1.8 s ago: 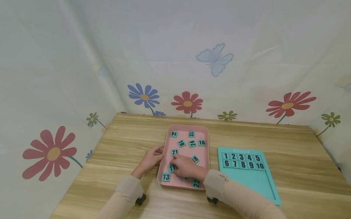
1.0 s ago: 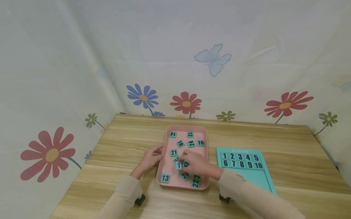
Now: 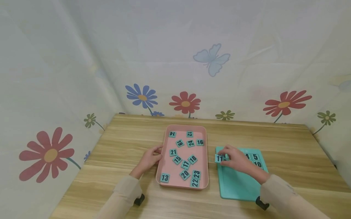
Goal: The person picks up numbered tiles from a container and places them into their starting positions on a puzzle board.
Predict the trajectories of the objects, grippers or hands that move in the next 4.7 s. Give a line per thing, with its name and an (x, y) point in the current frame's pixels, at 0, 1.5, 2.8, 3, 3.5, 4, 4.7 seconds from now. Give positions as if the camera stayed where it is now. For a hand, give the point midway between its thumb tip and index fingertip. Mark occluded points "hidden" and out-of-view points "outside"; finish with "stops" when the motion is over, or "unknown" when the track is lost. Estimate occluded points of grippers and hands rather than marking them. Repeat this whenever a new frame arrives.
teal number 11 tile: (219, 159) (226, 170) stops
right hand: (214, 157) (220, 169) (197, 146) (192, 141) (185, 136) stops

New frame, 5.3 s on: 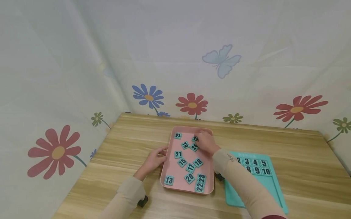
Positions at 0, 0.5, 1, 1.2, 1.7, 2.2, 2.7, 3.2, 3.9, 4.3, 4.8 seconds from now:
teal number 12 tile: (196, 139) (199, 138) (208, 143) (216, 147) (235, 163) (243, 177) stops
right hand: (191, 138) (192, 136) (203, 141) (212, 147) (229, 161) (237, 174) (236, 175) (235, 175) (214, 159) (200, 160) (191, 154)

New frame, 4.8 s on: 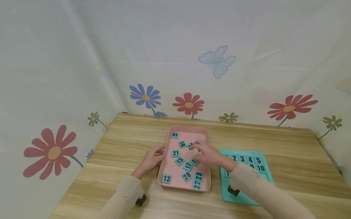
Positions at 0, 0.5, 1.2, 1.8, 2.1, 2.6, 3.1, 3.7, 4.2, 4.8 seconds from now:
teal number 13 tile: (167, 179) (167, 179) (167, 179) (167, 178) (170, 176) (185, 167) (205, 162) (229, 163) (242, 167) (247, 175)
right hand: (188, 152) (182, 151) (166, 172) (163, 177) (166, 174) (181, 166) (201, 161) (224, 161) (236, 166) (241, 173)

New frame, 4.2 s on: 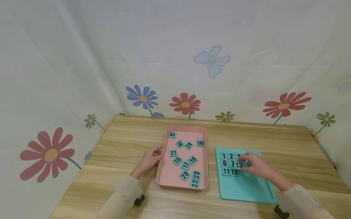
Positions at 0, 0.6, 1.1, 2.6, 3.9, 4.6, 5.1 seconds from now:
teal number 13 tile: (239, 165) (243, 172) stops
teal number 14 tile: (172, 135) (172, 135) (172, 135) (172, 135) (172, 135) (172, 136) (170, 146)
right hand: (233, 164) (238, 171) (237, 171) (203, 148) (172, 134) (168, 137) (166, 144)

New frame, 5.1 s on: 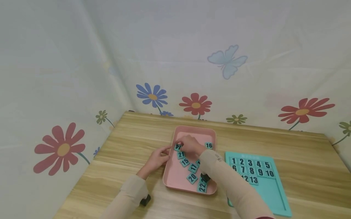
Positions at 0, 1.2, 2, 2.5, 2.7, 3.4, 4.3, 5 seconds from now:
teal number 14 tile: (178, 147) (183, 151) (185, 147) (202, 146) (210, 147) (245, 159) (264, 181) (263, 181)
right hand: (174, 145) (180, 148) (181, 146) (197, 145) (205, 146) (239, 157) (258, 179) (256, 179)

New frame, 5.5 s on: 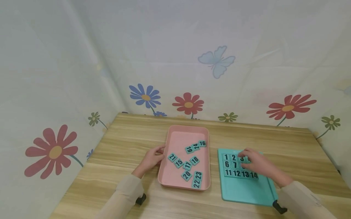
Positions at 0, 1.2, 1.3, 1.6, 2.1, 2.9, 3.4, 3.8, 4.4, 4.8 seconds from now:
teal number 15 tile: (179, 163) (179, 163) (179, 163) (178, 163) (177, 164) (186, 158) (211, 156) (234, 159) (256, 167) (262, 173)
right hand: (234, 160) (183, 161) (181, 161) (175, 162) (175, 162) (185, 156) (208, 154) (230, 158) (252, 166) (257, 172)

